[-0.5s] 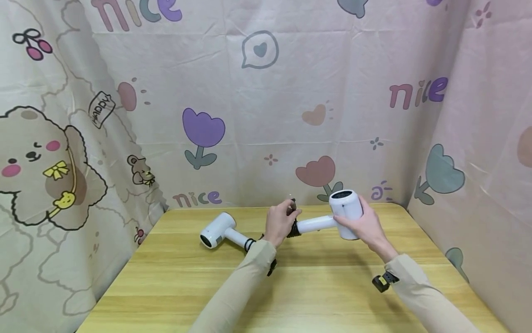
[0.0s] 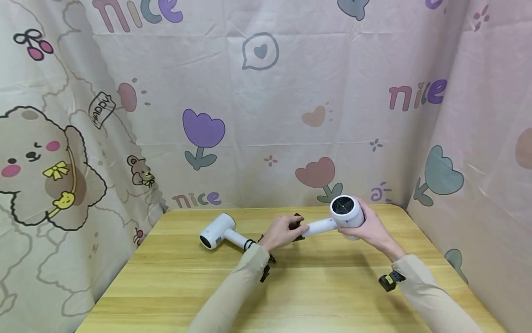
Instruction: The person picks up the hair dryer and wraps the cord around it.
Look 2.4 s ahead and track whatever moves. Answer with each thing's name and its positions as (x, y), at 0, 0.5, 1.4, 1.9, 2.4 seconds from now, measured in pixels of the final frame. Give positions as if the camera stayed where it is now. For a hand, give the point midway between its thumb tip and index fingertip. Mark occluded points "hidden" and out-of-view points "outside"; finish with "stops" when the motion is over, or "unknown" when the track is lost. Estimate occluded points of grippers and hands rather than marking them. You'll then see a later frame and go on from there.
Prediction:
white hair dryer with black cord: (334, 222) (340, 229) (348, 240) (343, 233) (343, 233)
left hand: (303, 226) (308, 238) (321, 254) (318, 251) (324, 255)
right hand: (339, 215) (347, 228) (355, 230) stops

